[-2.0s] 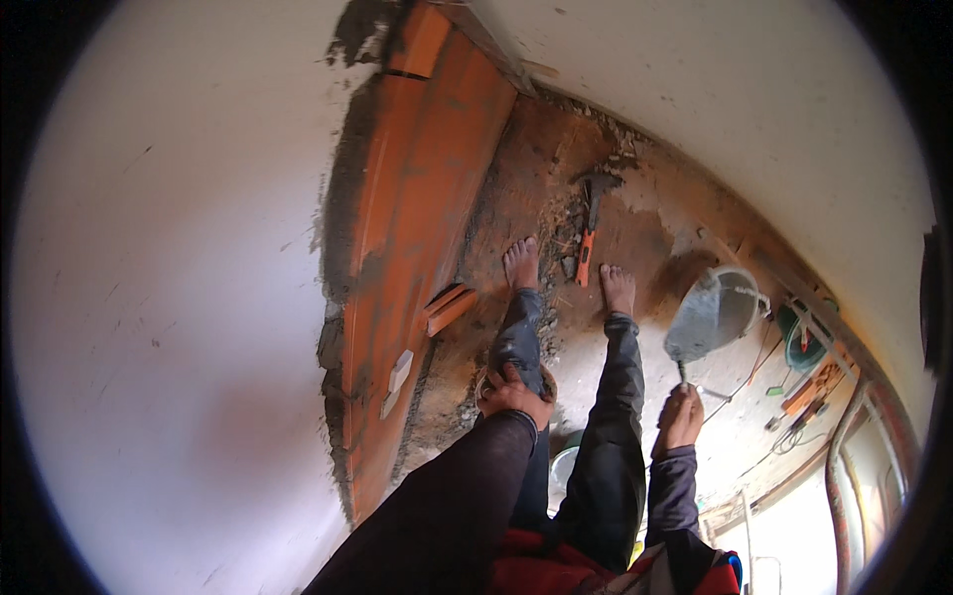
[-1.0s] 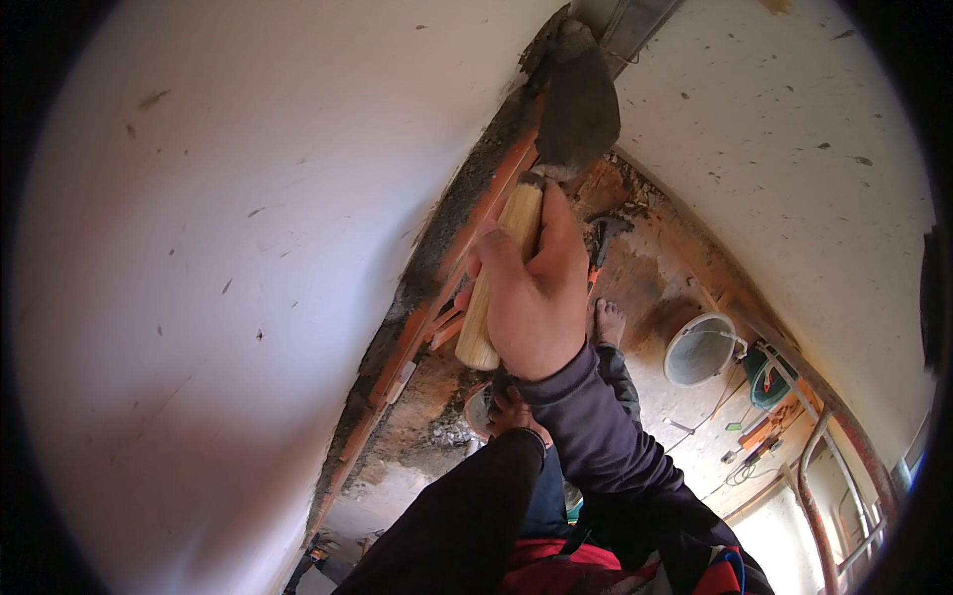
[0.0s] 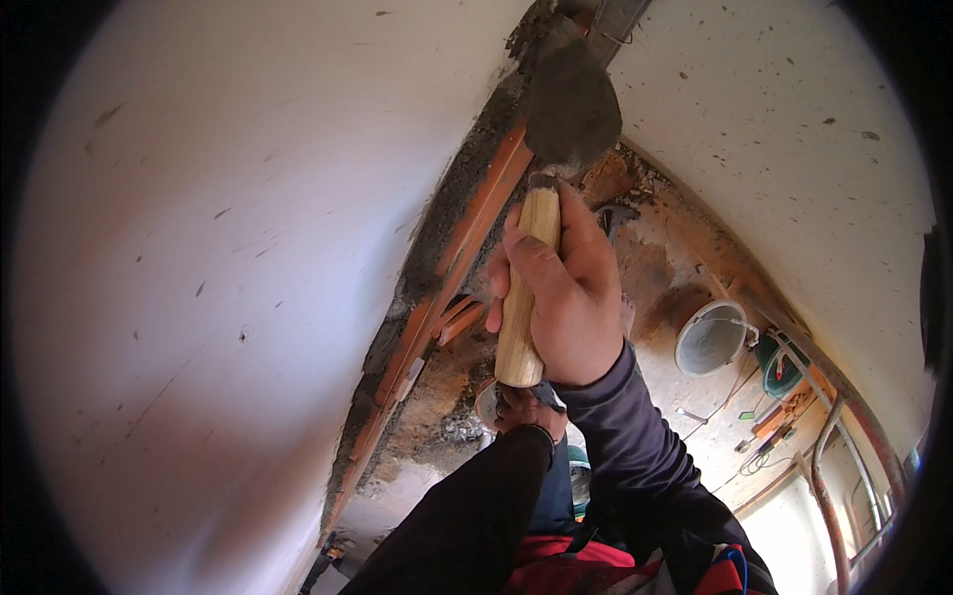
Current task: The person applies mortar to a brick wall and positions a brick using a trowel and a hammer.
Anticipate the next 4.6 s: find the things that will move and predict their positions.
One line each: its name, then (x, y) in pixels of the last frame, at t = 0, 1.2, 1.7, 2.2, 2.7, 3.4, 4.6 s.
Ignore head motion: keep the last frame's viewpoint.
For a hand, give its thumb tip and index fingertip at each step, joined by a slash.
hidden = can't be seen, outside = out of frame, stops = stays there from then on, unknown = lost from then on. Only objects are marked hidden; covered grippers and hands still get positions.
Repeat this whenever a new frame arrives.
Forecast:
steel trowel with wooden handle: (554, 167) (580, 198) (713, 379) (706, 357) (699, 357) (569, 382) (555, 392)
left hand: (557, 414)/(511, 383) (559, 408)/(515, 380) (563, 420)/(522, 393) (585, 437)/(544, 415) (598, 460)/(565, 450) (606, 482)/(585, 475) (610, 480)/(593, 471)
right hand: (514, 233)/(508, 224) (576, 297)/(567, 254) (693, 420)/(694, 408) (686, 388)/(692, 382) (699, 401)/(704, 392) (582, 381)/(581, 376) (589, 391)/(587, 389)

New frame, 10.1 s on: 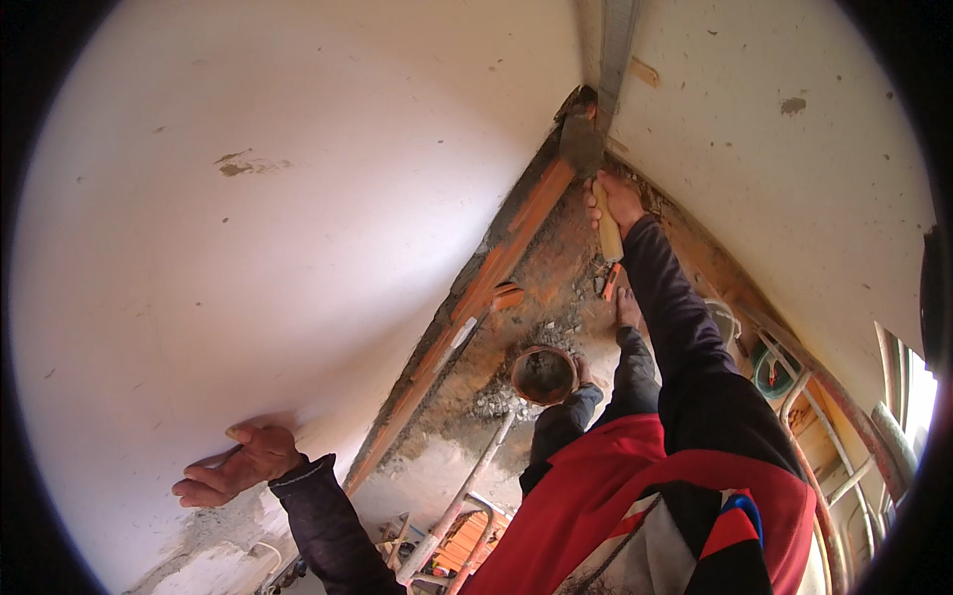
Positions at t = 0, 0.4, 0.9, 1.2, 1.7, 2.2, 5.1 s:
steel trowel with wooden handle: (587, 164) (582, 182) (585, 159) (579, 167) (579, 164) (574, 201) (562, 379)
right hand: (600, 174)/(590, 189) (581, 197)/(578, 215) (589, 169)/(581, 183) (581, 177)/(574, 193) (580, 174)/(573, 190) (579, 218)/(573, 237) (583, 369)/(582, 366)

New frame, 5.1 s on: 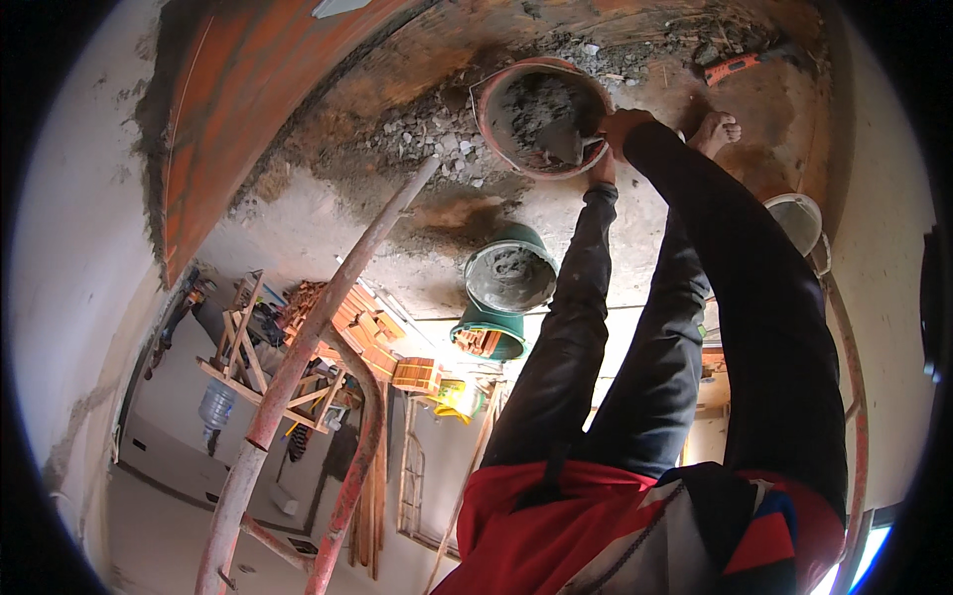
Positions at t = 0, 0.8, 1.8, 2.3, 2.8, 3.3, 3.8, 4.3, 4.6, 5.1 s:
steel trowel with wooden handle: (569, 141) (560, 127) (775, 82) hidden hidden hidden hidden hidden hidden hidden
right hand: (619, 149)/(614, 142) (579, 143)/(589, 139) (749, 155)/(753, 141) unknown

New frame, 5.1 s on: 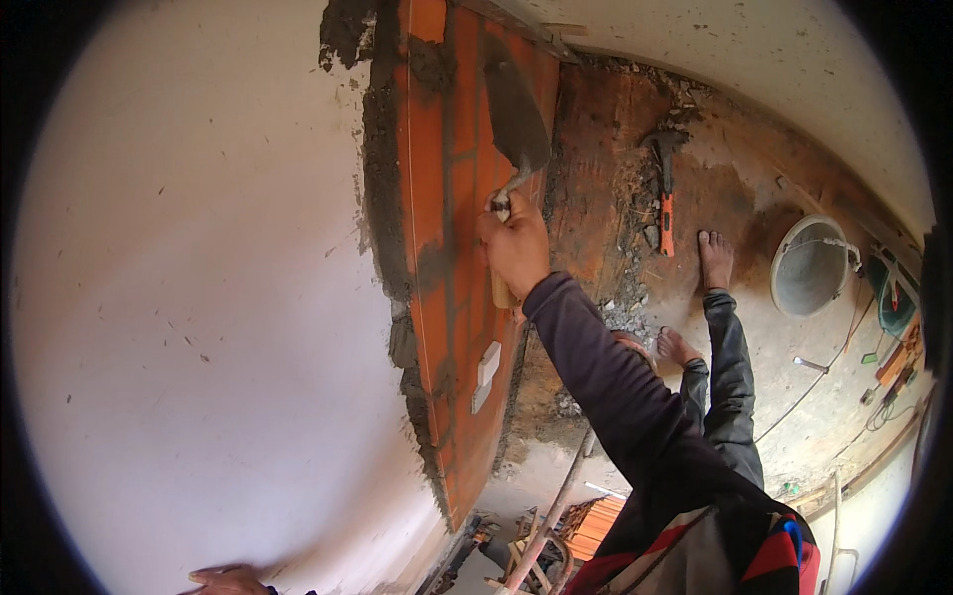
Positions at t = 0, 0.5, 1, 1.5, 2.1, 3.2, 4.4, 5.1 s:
steel trowel with wooden handle: (521, 152) (478, 149) (607, 160) (517, 155) (503, 167) (629, 155) (555, 183) (629, 365)
right hand: (481, 214)/(484, 212) (447, 227)/(454, 220) (527, 221)/(530, 215) (478, 228)/(481, 222) (469, 242)/(473, 236) (523, 199)/(524, 197) (524, 284)/(524, 277) (651, 396)/(648, 359)

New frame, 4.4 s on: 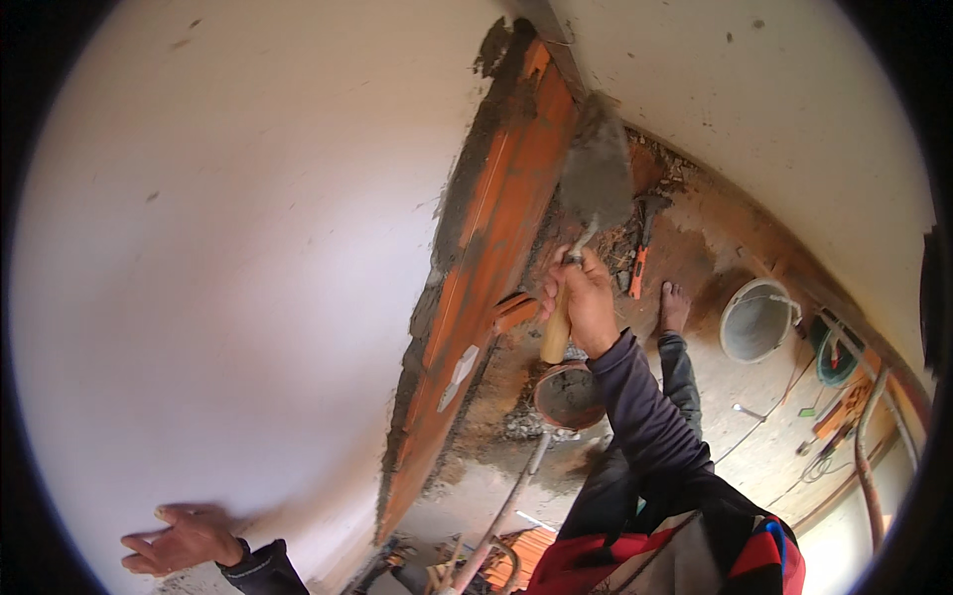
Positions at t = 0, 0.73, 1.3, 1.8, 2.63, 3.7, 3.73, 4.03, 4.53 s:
steel trowel with wooden handle: (591, 205) (591, 383) (538, 167) (522, 213) (556, 212) (541, 201) (542, 196) (534, 217) (552, 186)
right hand: (554, 271)/(555, 266) (609, 412)/(609, 380) (556, 197)/(555, 204) (542, 226)/(529, 245) (564, 213)/(557, 233) (553, 215)/(546, 238) (555, 209)/(549, 234) (552, 223)/(546, 247) (579, 207)/(587, 225)

